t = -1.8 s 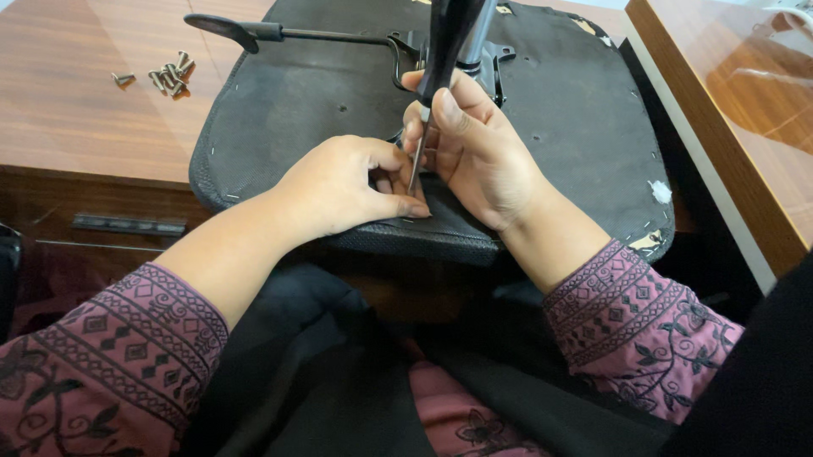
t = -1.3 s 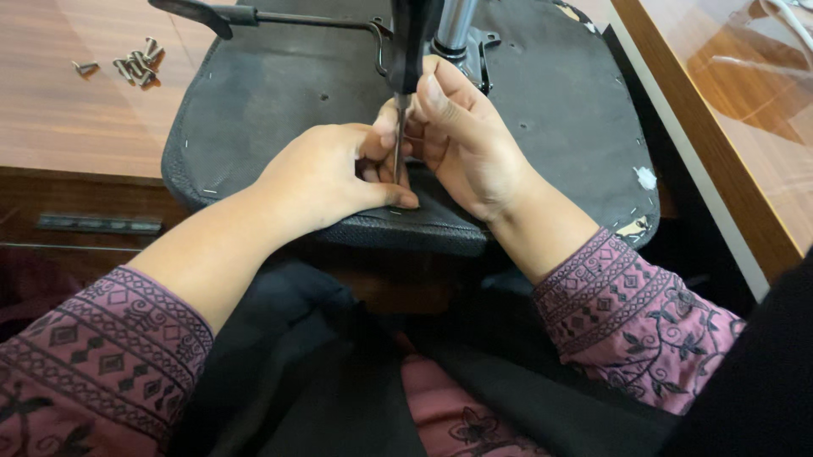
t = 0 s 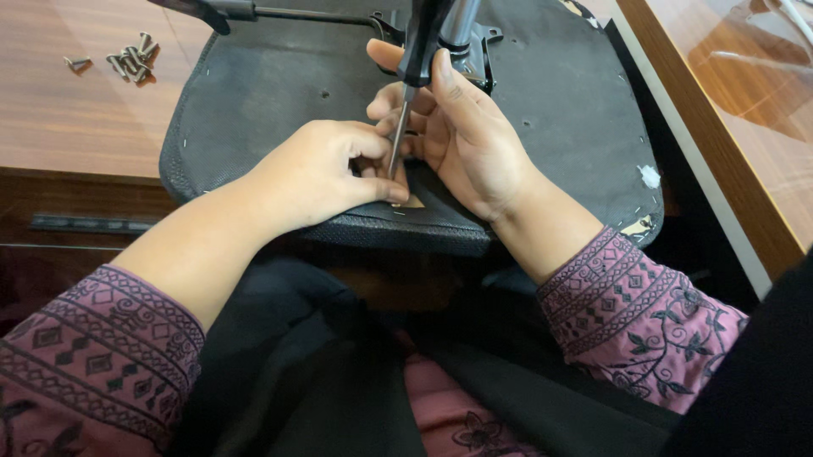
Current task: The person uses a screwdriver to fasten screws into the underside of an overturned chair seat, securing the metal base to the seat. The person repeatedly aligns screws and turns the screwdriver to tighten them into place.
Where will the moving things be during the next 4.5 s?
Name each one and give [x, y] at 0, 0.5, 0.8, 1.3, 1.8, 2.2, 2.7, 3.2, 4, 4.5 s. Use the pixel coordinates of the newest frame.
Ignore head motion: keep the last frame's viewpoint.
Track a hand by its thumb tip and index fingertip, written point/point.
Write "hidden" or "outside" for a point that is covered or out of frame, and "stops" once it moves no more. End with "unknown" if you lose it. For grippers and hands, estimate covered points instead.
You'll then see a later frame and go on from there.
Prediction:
black-handled flathead screwdriver: [410, 91] [365, 59] [350, 57] stops
left hand: [405, 197]/[397, 178] [394, 146]/[386, 131] [382, 140]/[371, 122] stops
right hand: [447, 62]/[378, 52] [385, 134]/[368, 95] [393, 188]/[389, 141] [402, 194]/[408, 181] [402, 205]/[408, 189] [402, 207]/[411, 190] [409, 200]/[408, 189] [405, 206]/[403, 191] [410, 205]/[404, 190] [403, 206]/[394, 187]

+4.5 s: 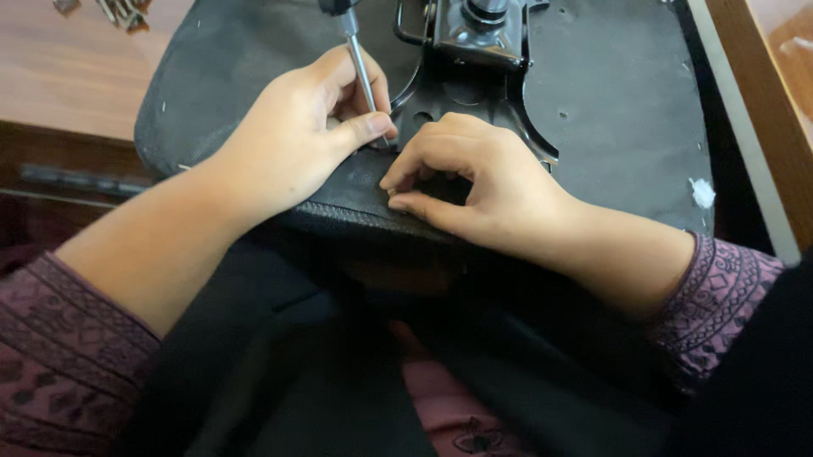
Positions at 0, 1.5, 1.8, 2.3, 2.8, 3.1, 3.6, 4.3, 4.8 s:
black-handled flathead screwdriver: [347, 22] [251, 71] [243, 89] [242, 104] [243, 105] [283, 47] [285, 13] stops
left hand: [385, 123]/[377, 106] [340, 153]/[322, 132] [334, 161]/[312, 138] [338, 162]/[319, 149] [343, 161]/[318, 145] [349, 143]/[332, 121] [332, 123]/[332, 112] [331, 118]/[330, 103] [333, 120]/[330, 105]
right hand: [401, 206]/[392, 185] [400, 207]/[389, 195] [396, 210]/[394, 188] [406, 210]/[397, 192] [403, 212]/[401, 182] [407, 216]/[396, 196] [407, 204]/[399, 193] [411, 214]/[392, 202] [398, 212]/[397, 191]

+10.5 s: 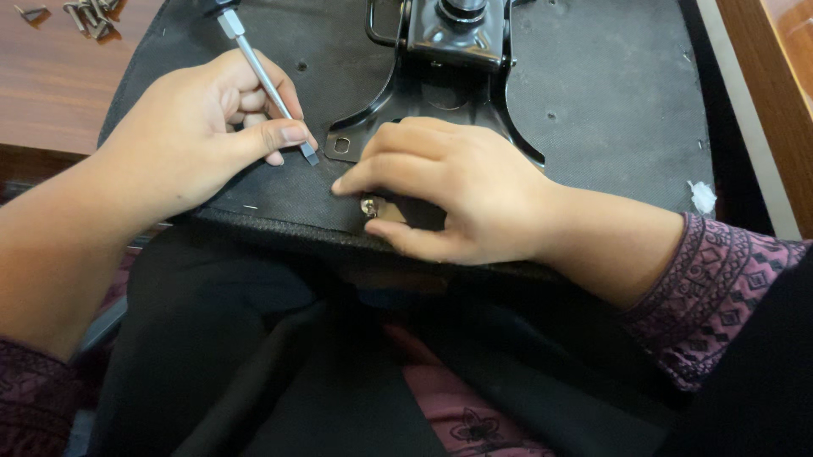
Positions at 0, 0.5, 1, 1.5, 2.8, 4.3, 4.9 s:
right hand: [379, 227]/[355, 195] [373, 228]/[367, 199] [372, 231]/[369, 206] [382, 230]/[367, 212] [386, 225]/[360, 219] [398, 228]/[367, 222] [371, 237]/[353, 193]

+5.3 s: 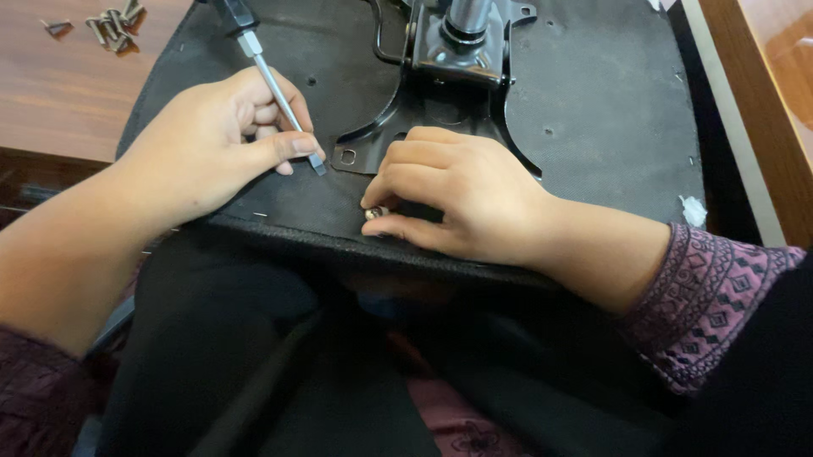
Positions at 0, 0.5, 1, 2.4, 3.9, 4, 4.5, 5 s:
right hand: [371, 236]/[373, 204] [373, 230]/[376, 200] [380, 227]/[375, 200] [372, 228]/[372, 201] [392, 227]/[364, 200] [380, 231]/[379, 190] [378, 237]/[381, 184] [388, 219]/[372, 206]

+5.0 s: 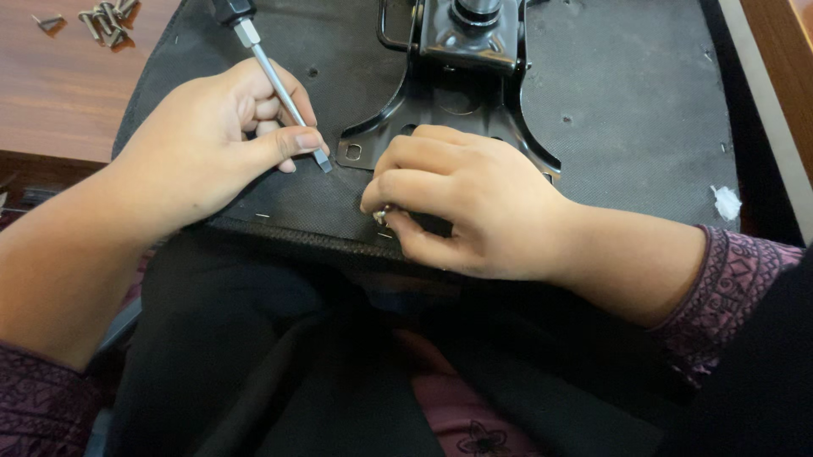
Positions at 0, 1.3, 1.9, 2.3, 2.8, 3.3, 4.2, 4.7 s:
black-handled flathead screwdriver: [246, 32] [235, 33] [236, 42] [249, 61] [252, 67] [257, 61] [244, 51] [254, 66]
small metal screw: [380, 217] [375, 210] [368, 221] [364, 232] [363, 234] [373, 220] [369, 229] [367, 233]
right hand: [388, 223]/[371, 210] [368, 236]/[387, 195] [369, 242]/[363, 207] [369, 237]/[348, 226] [374, 238]/[346, 237] [369, 236]/[358, 224] [388, 231]/[351, 240] [396, 219]/[356, 229]

